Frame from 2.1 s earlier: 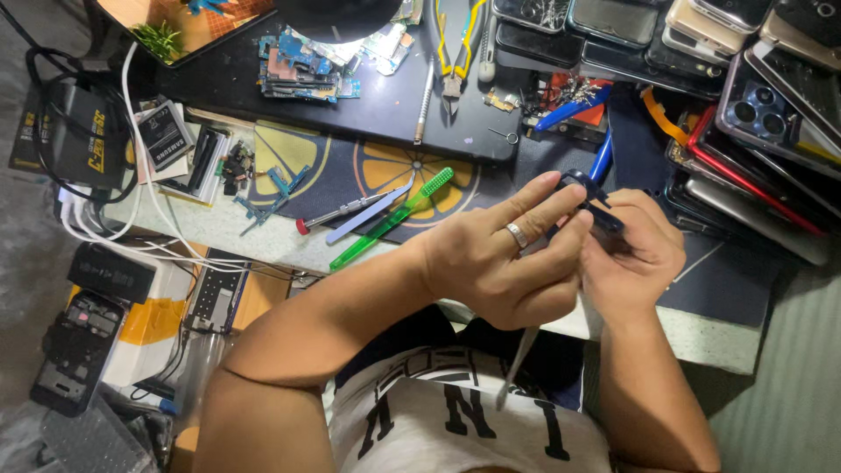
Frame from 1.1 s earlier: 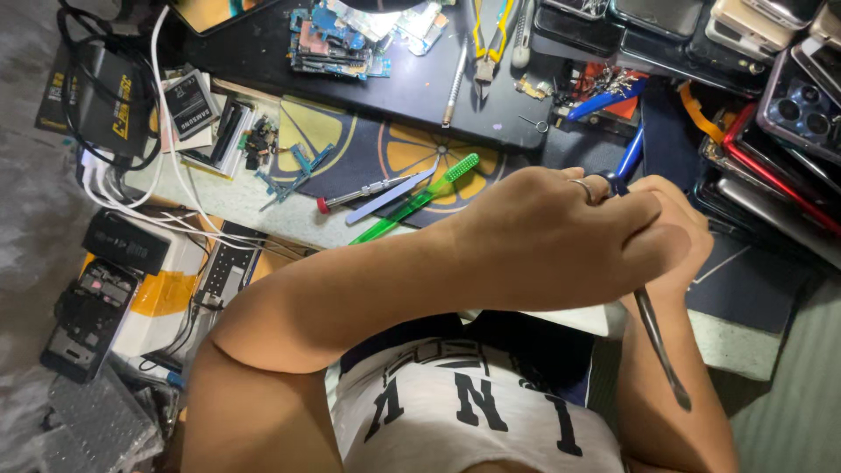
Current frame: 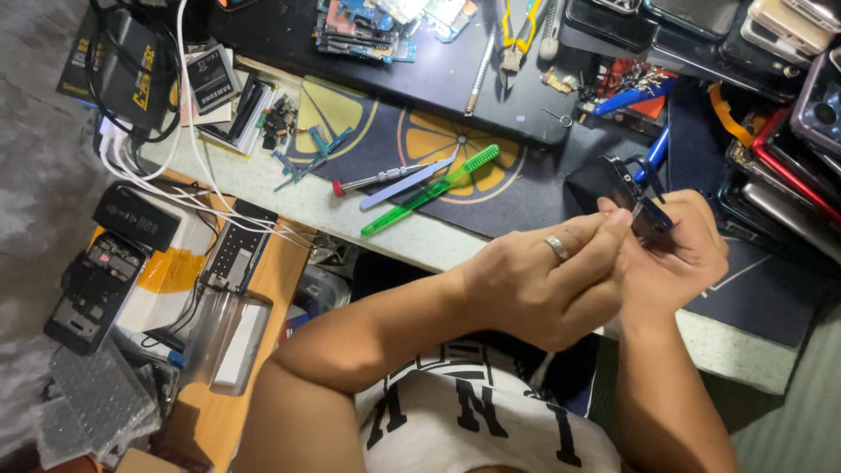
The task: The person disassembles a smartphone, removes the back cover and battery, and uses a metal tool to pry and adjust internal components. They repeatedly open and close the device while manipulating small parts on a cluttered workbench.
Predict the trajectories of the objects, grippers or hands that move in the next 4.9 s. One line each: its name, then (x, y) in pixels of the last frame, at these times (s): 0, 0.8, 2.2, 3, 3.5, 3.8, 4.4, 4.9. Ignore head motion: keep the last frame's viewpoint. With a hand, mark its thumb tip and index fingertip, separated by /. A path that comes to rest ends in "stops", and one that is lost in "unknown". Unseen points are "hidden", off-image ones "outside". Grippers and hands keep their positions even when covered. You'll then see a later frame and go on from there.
black smartphone body: (623, 200) (627, 202) (609, 209) (624, 205) (619, 213) (637, 213) (680, 208) (672, 207)
dark plastic phone frame: (643, 191) (642, 196) (623, 203) (627, 201) (628, 210) (649, 203) (691, 205) (684, 210)
metal pry tool: (570, 315) (553, 276) (529, 270) (503, 212) (493, 220) (542, 259) (605, 328) (628, 312)
left hand: (604, 267)/(602, 264) (598, 247)/(573, 252) (540, 263)/(558, 253) (497, 209)/(497, 202) (500, 220)/(496, 212) (570, 262)/(574, 255) (634, 268)/(647, 283) (661, 265)/(682, 261)
right hand: (606, 201)/(632, 228) (605, 206)/(624, 222) (599, 219)/(618, 230) (585, 209)/(594, 217) (582, 219)/(595, 226) (608, 218)/(639, 214) (661, 206)/(659, 219) (673, 220)/(668, 217)

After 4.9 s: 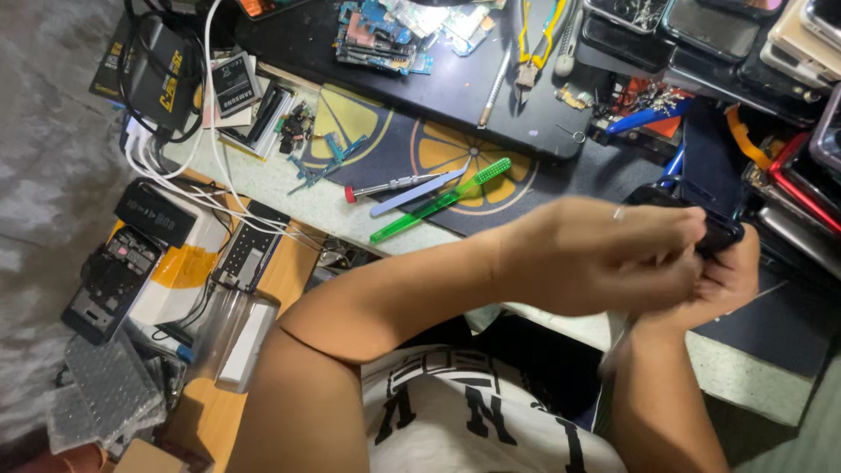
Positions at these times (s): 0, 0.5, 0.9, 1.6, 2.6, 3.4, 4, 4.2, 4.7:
black smartphone body: (683, 218) (695, 223) (687, 223) (662, 252) (605, 247) stops
dark plastic phone frame: (692, 219) (702, 220) (697, 223) (670, 248) (613, 228) stops
metal pry tool: (631, 315) (668, 314) (613, 337) (516, 212) (559, 135) (566, 134) (552, 141) (548, 146) (567, 137)
left hand: (666, 270)/(685, 265) (681, 282)/(698, 279) (662, 300)/(649, 288) (561, 229)/(560, 219) (571, 149)/(578, 163) (583, 155)/(582, 169) (567, 155)/(583, 154) (568, 154)/(584, 151) (588, 156)/(592, 163)
right hand: (683, 231)/(681, 230) (683, 228)/(678, 241) (677, 225)/(675, 238) (658, 248)/(687, 247) (518, 244)/(569, 174) (504, 231)/(494, 208) (508, 222)/(522, 219) (509, 216)/(527, 204) (545, 258)/(555, 229)

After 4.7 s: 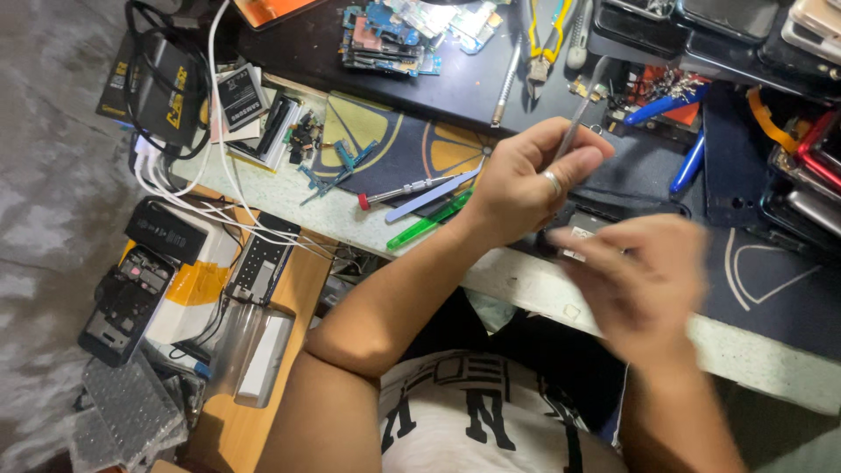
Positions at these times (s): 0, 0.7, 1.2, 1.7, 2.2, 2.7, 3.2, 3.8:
black smartphone body: (612, 240) (612, 240) (612, 240) (612, 240) (612, 240) (614, 266) (619, 251) (612, 255)
dark plastic phone frame: (626, 227) (662, 218) (749, 339) (752, 300) (772, 303) stops
metal pry tool: (572, 131) (521, 293) (562, 287) (537, 288) (516, 283) (530, 302) (516, 268) (530, 306)
left hand: (594, 151)/(599, 157) (552, 273)/(537, 256) (583, 274)/(572, 243) (554, 267)/(543, 244) (545, 250)/(538, 234) (539, 269)/(554, 245) (535, 245)/(551, 218) (519, 261)/(538, 248)
right hand: (553, 258)/(563, 229) (663, 278)/(679, 269) (750, 383)/(751, 373) (718, 337)/(727, 331) (624, 302)/(676, 244) (611, 301)/(685, 261) (637, 272)/(692, 257) (675, 284)/(688, 294)

